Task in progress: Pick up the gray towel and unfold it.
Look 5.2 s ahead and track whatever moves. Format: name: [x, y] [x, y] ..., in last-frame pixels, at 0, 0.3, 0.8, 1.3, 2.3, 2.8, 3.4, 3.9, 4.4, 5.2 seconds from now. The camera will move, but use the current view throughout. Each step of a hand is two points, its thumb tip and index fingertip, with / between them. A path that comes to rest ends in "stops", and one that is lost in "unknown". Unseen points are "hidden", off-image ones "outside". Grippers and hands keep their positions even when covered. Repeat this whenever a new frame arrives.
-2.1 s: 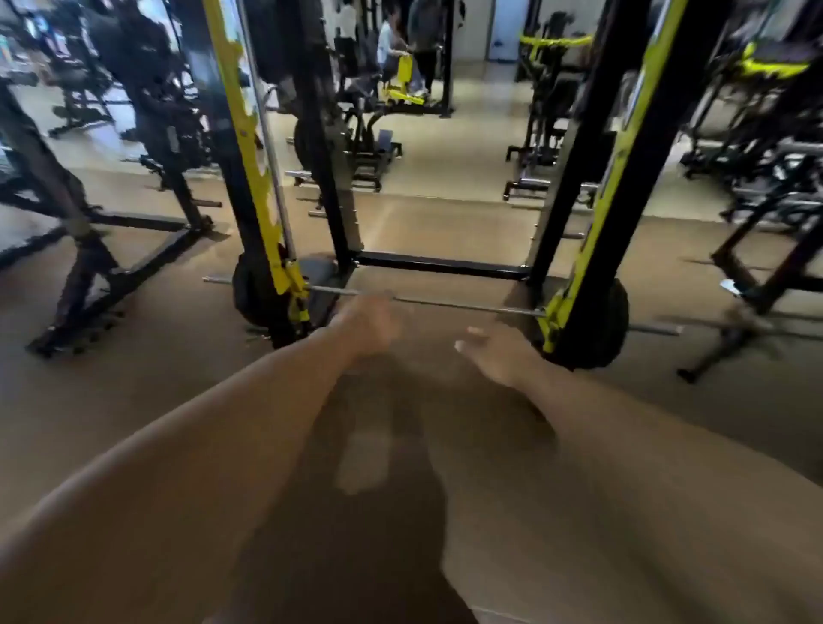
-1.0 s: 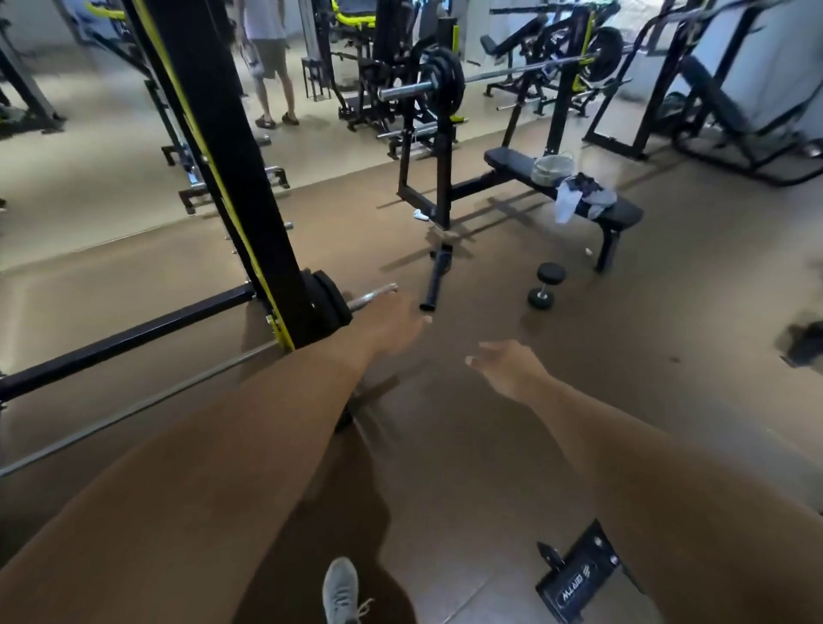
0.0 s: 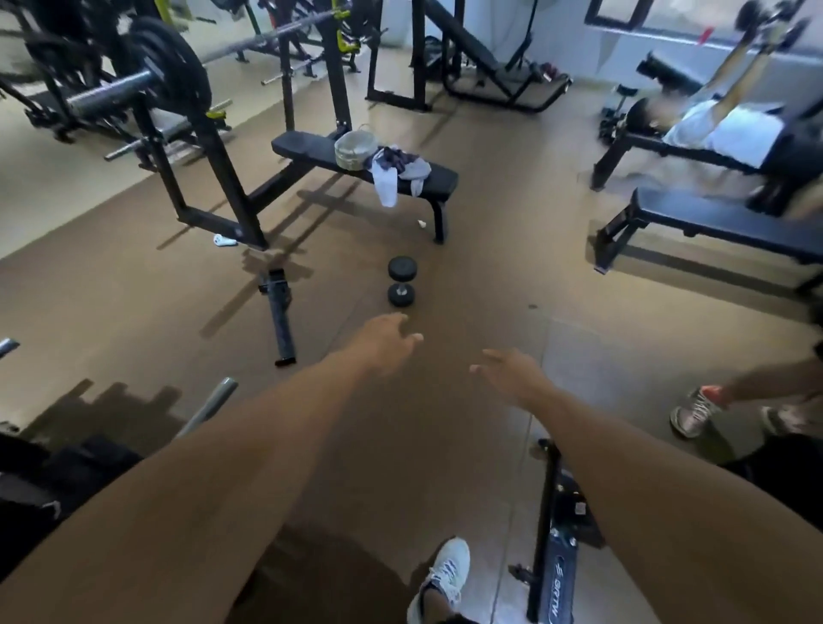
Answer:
left hand: [421, 333]/[403, 314] [479, 270]/[466, 253] [439, 207]/[428, 211] [438, 161]/[431, 175] [380, 103]/[379, 113] [383, 100]/[381, 106] [392, 131]/[390, 137] [394, 148]/[394, 154] [396, 160]/[396, 157] [402, 174]/[392, 167]
right hand: [469, 365]/[483, 353] [499, 295]/[509, 293] [468, 224]/[477, 231] [468, 179]/[469, 189] [413, 115]/[414, 126] [413, 113]/[412, 122] [413, 132]/[413, 139] [405, 147]/[405, 150] [402, 160]/[401, 160] [414, 173]/[415, 170]

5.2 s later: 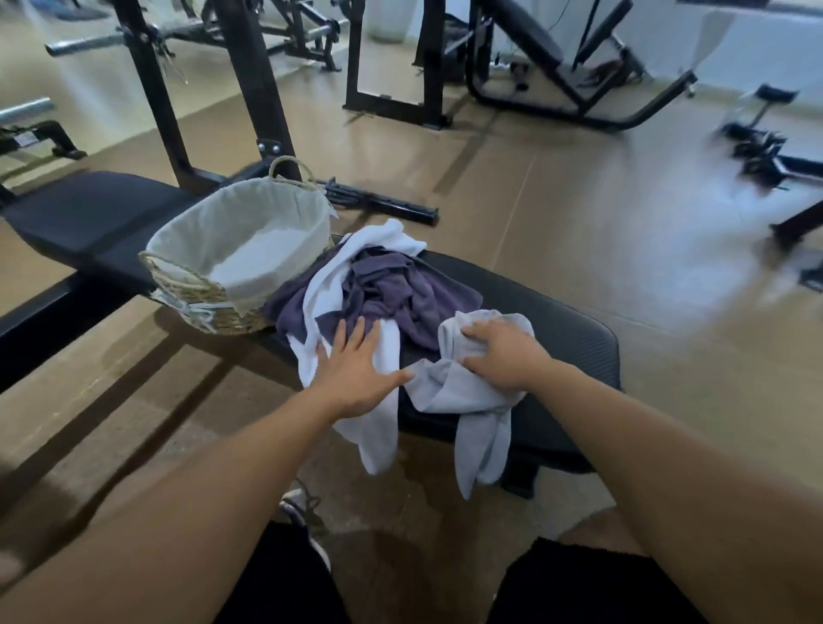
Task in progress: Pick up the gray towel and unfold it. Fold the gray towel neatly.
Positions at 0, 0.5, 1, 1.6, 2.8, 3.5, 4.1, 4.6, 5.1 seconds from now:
gray towel: [476, 383] [474, 378] [479, 354] [466, 334] [496, 358] [477, 336] [471, 347] stops
left hand: [414, 366]/[375, 319] [435, 345]/[397, 296] [476, 312]/[467, 284] [401, 280]/[425, 271] [432, 281]/[432, 275] [442, 273]/[442, 267] [443, 285]/[426, 287] [453, 290]/[443, 289] [457, 296]/[456, 287]
right hand: [464, 356]/[464, 329] [451, 327]/[458, 301] [458, 298]/[462, 296] [482, 331]/[504, 329] [530, 347]/[546, 348] [495, 248]/[493, 233] [493, 309]/[499, 302] [470, 302]/[453, 295] [463, 298]/[485, 276]

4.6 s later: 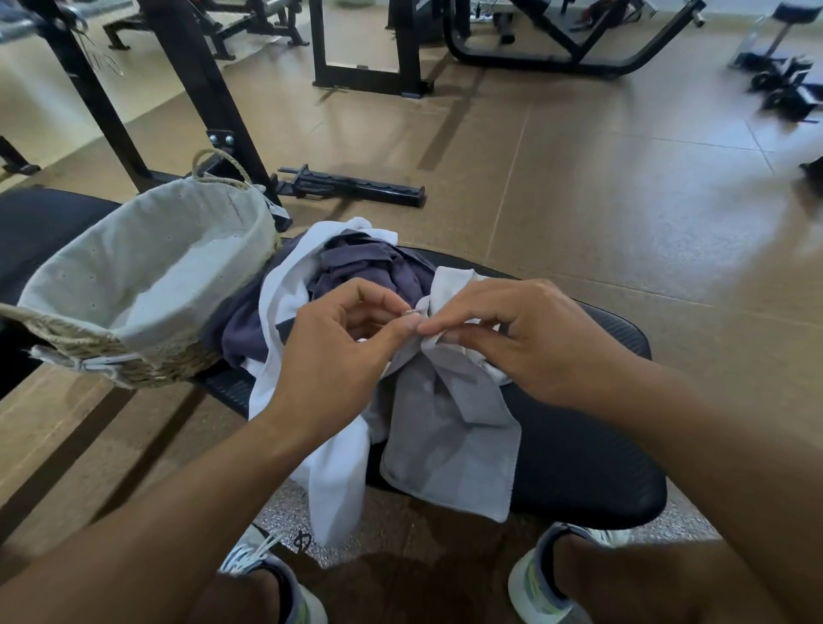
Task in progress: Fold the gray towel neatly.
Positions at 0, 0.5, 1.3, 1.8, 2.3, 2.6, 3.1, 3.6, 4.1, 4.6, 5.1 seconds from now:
gray towel: [447, 412] [449, 420] [451, 425] [452, 426] [452, 429] [452, 433] [449, 432] [446, 430] [451, 402] [439, 391] [414, 373]
left hand: [418, 319]/[405, 317] [424, 326]/[421, 314] [447, 368]/[438, 323] [446, 385]/[437, 333] [445, 385]/[438, 334] [448, 394]/[440, 335] [444, 385]/[423, 374] [456, 368]/[438, 368] [412, 363]/[397, 370] [376, 303]/[359, 318] [317, 276]/[307, 278]
right hand: [443, 334]/[416, 329] [430, 334]/[458, 300] [429, 355]/[435, 318] [439, 368]/[449, 356] [444, 369]/[437, 354] [440, 373]/[431, 359] [441, 359]/[444, 352] [441, 359]/[453, 334] [518, 336]/[483, 286] [484, 350]/[469, 321] [505, 334]/[511, 321]

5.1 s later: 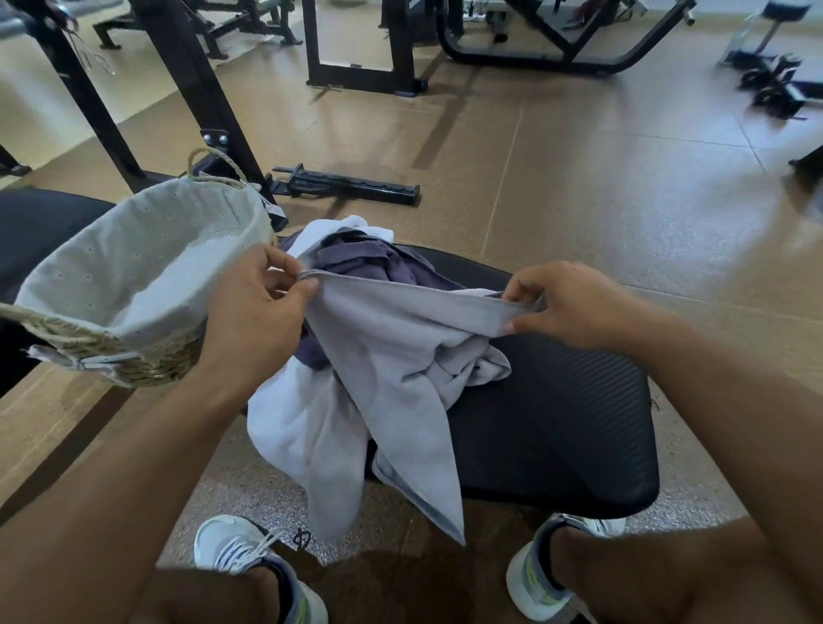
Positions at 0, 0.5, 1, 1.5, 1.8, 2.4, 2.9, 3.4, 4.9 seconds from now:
gray towel: [411, 367] [410, 372] [408, 375] [415, 362] [408, 364] [406, 390] [398, 389] [469, 466] [483, 402]
left hand: [314, 272]/[304, 274] [339, 297]/[324, 297] [317, 304]/[303, 304] [321, 288]/[300, 295] [301, 276]/[268, 291] [305, 308]/[283, 311] [318, 310]/[286, 320] [334, 442]/[338, 425] [382, 288]/[362, 296]
right hand: [500, 328]/[506, 315] [514, 323]/[511, 289] [519, 333]/[517, 322] [564, 289]/[581, 288] [574, 313]/[576, 283] [547, 378]/[536, 343] [537, 353]/[547, 347] [583, 384]/[586, 399] [583, 251]/[576, 254]

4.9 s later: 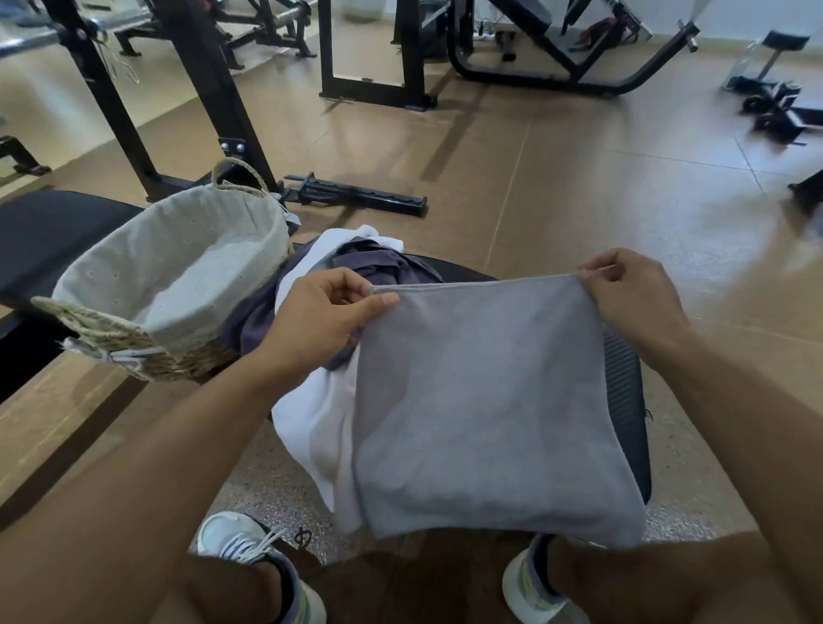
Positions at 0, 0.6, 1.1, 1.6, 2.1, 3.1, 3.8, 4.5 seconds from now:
gray towel: [486, 405] [483, 448] [492, 443] [489, 440] [487, 438] [483, 416] [478, 446] [474, 453]
left hand: [395, 296]/[376, 302] [455, 355]/[430, 345] [434, 398]/[416, 382] [436, 369]/[417, 373] [403, 368]/[408, 356] [402, 303]/[365, 337] [434, 346]/[428, 351] [443, 358]/[439, 361]
right hand: [583, 267]/[577, 269] [447, 344]/[444, 333] [471, 325]/[477, 321] [450, 323]/[451, 326] [448, 321]/[449, 322] [531, 326]/[543, 323] [454, 346]/[475, 347] [447, 358]/[461, 357]

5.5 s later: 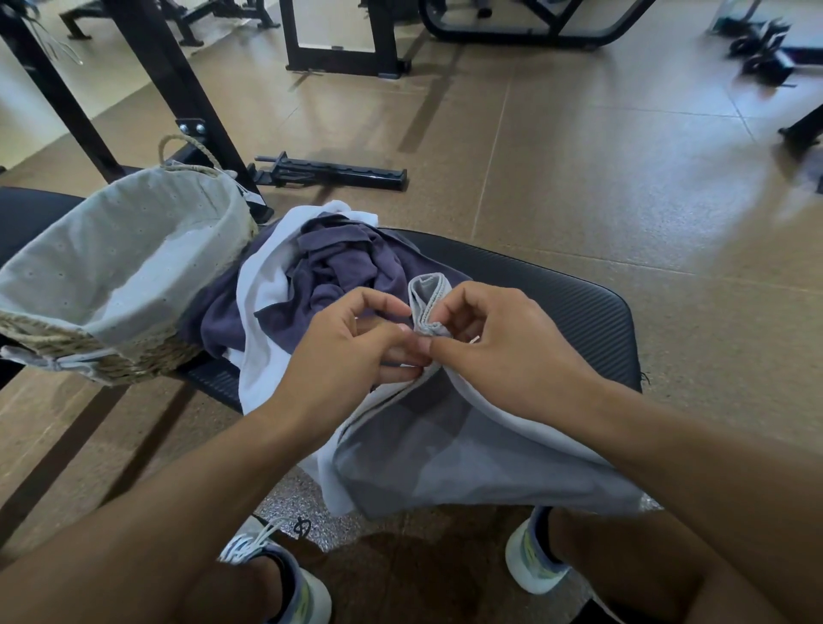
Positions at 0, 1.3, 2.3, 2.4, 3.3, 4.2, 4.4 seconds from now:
gray towel: [457, 437] [464, 426] [459, 433] [458, 433] [395, 506] [421, 432] [426, 429]
left hand: [405, 332]/[409, 320] [444, 343]/[443, 341] [450, 352]/[431, 353] [448, 353]/[425, 351] [375, 481]/[382, 456] [399, 342]/[397, 318] [417, 341]/[412, 306]
right hand: [417, 340]/[435, 335] [439, 346]/[440, 332] [448, 339]/[459, 332] [449, 338]/[459, 326] [465, 398]/[450, 389] [424, 362]/[443, 346] [415, 338]/[434, 337]

